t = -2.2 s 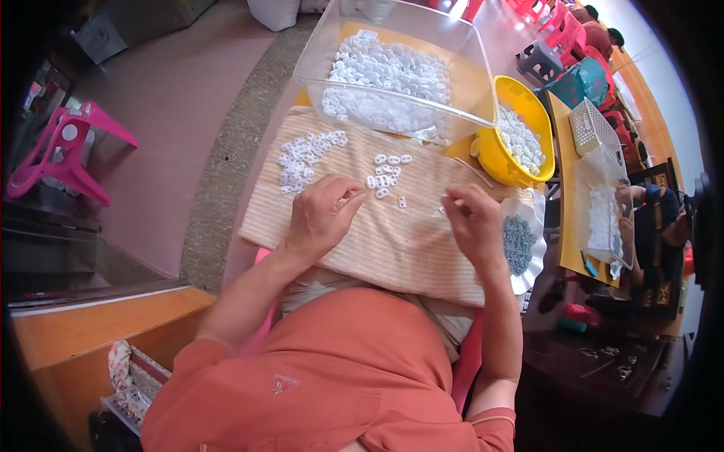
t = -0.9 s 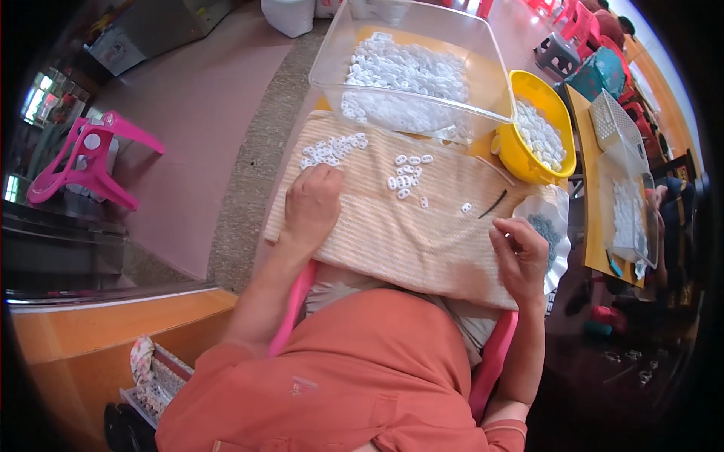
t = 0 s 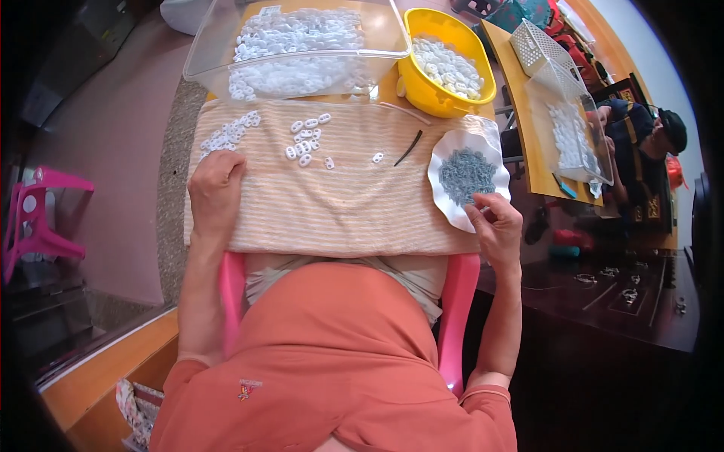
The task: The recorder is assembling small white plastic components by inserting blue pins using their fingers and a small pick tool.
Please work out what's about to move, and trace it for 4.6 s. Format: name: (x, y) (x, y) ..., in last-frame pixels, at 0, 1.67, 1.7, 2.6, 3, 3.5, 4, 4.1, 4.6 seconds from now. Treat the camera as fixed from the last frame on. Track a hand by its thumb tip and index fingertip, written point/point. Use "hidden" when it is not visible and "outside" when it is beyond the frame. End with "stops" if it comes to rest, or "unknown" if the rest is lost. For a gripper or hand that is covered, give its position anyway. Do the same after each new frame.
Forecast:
left hand: (242, 164)/(241, 160) (279, 179)/(276, 172) (280, 179)/(277, 173) (296, 192)/(298, 180) (297, 193)/(299, 182) (297, 190)/(299, 180) (301, 192)/(302, 183) (302, 192)/(303, 184) (311, 198)/(313, 192)
right hand: (471, 208)/(475, 196) (452, 206)/(456, 199) (452, 206)/(456, 198) (443, 209)/(449, 201) (442, 212)/(446, 208) (412, 204)/(411, 193) (406, 203)/(395, 194) stops

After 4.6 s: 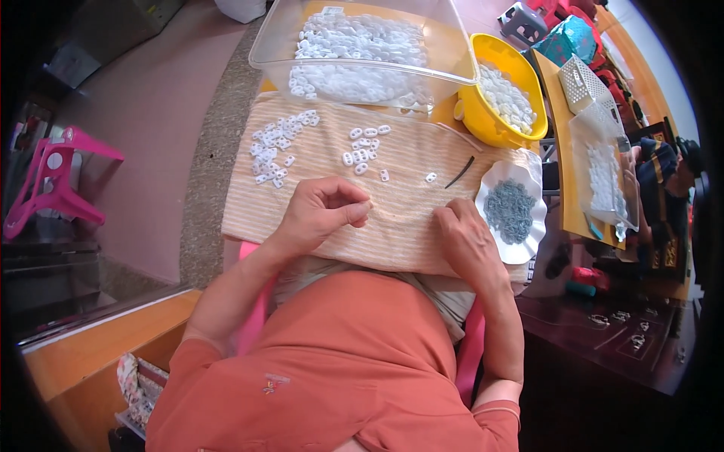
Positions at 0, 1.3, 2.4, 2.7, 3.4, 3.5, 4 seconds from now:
small white plastic base piece: hidden (378, 211) (378, 212) (381, 210) (397, 202) stops
left hand: (364, 207)/(366, 201) (372, 214)/(378, 206) (371, 214)/(378, 206) (373, 212)/(380, 205) (390, 204)/(395, 196) stops
right hand: (453, 228)/(442, 216) (391, 215)/(386, 212) (389, 215)/(386, 211) (391, 214)/(386, 209) (408, 204)/(404, 199) (408, 204)/(403, 199) (403, 207)/(397, 203)

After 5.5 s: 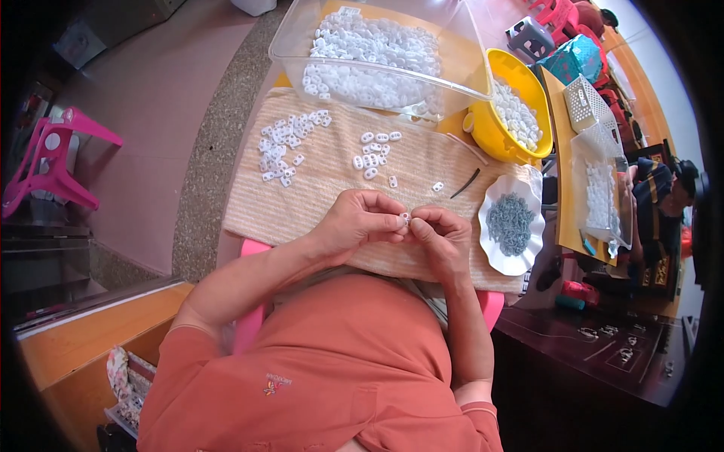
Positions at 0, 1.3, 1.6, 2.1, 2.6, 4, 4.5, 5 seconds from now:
oval white plastic cover piece: (395, 136) hidden hidden (415, 211) (413, 213) (411, 219) stops
right hand: (415, 221)/(412, 216) (405, 142)/(403, 133) (417, 169)/(415, 158) (414, 221)/(416, 202) (412, 223)/(413, 204) (409, 229)/(409, 208) stops

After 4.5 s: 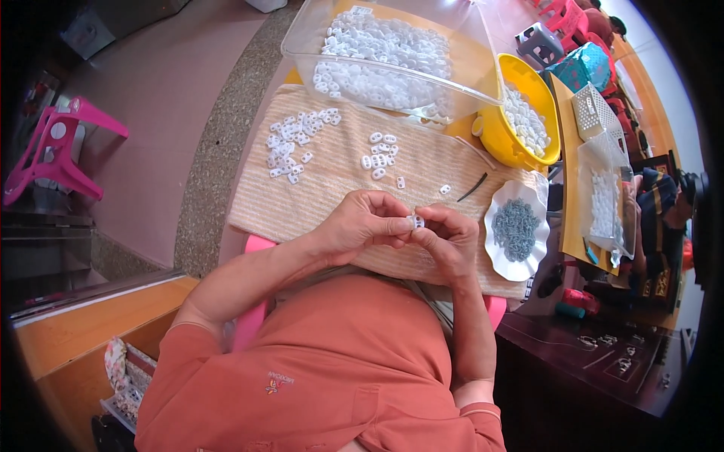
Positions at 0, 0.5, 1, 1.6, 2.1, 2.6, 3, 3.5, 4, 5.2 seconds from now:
left hand: (406, 221)/(407, 217) (407, 220)/(409, 216) (407, 228)/(403, 229) (409, 228)/(409, 227) (407, 217)/(409, 216) (399, 204)/(399, 201) (337, 154)/(333, 143) (309, 142)/(304, 136) (307, 132)/(303, 137) (401, 255)/(402, 250)
right hand: (416, 230)/(416, 210) (414, 232)/(419, 210) (406, 244)/(412, 221) (411, 240)/(421, 227) (537, 150)/(542, 142) (444, 160)/(445, 151) (415, 170)/(416, 162) (454, 217)/(454, 208) (519, 244)/(521, 237) (411, 261)/(415, 248)

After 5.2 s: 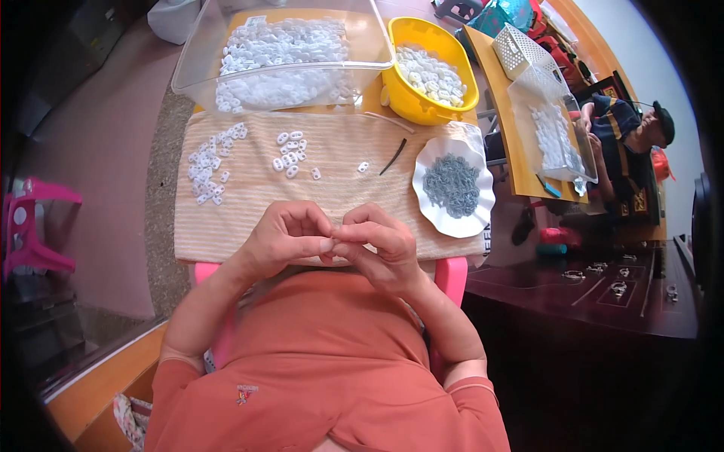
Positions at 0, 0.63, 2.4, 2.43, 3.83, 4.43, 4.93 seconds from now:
small white plastic base piece: hidden (333, 218) (340, 226) (340, 226) (338, 224) (347, 237) hidden
left hand: (328, 244)/(329, 239) (322, 219)/(329, 210) (330, 227)/(333, 219) (330, 227)/(333, 218) (331, 220)/(334, 214) (339, 230)/(346, 227) (339, 231)/(344, 234)
right hand: (340, 247)/(336, 233) (430, 214)/(436, 201) (346, 224)/(349, 217) (349, 223)/(351, 216) (430, 203)/(431, 200) (352, 230)/(351, 226) (349, 235)/(349, 230)

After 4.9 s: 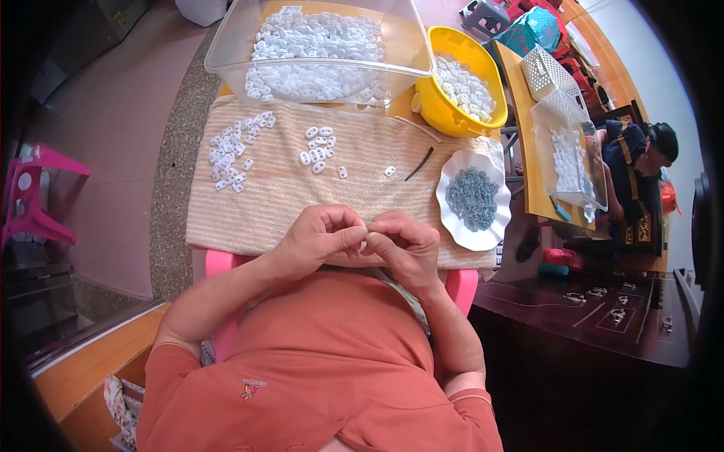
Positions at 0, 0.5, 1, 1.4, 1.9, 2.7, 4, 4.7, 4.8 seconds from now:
left hand: (362, 232)/(366, 236) (362, 231)/(361, 231) (363, 232)/(362, 233) (365, 228)/(364, 232) (363, 221)/(366, 229) (358, 219)/(367, 213) (357, 222)/(364, 216) stops
right hand: (371, 237)/(371, 232) (374, 233)/(368, 230) (387, 227)/(385, 223) (466, 206)/(470, 202) (373, 232)/(372, 221) (378, 219)/(375, 215) stops

